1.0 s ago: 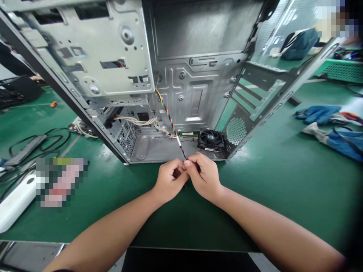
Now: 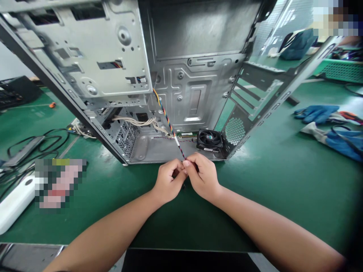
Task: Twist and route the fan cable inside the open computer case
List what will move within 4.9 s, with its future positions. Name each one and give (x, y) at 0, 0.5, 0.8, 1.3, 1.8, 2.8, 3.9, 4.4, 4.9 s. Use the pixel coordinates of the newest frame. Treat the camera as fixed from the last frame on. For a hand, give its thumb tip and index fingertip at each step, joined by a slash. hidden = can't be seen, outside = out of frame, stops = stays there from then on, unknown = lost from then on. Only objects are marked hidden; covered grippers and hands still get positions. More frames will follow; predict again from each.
left hand: (188, 169)/(181, 177) (188, 169)/(181, 177) (187, 168)/(180, 177) (187, 168)/(181, 176) (187, 167)/(182, 176) (184, 165)/(181, 174) stops
right hand: (186, 161)/(187, 168) (186, 161)/(187, 168) (186, 161)/(186, 168) (186, 161)/(186, 168) (186, 161)/(186, 168) (184, 159)/(184, 166) stops

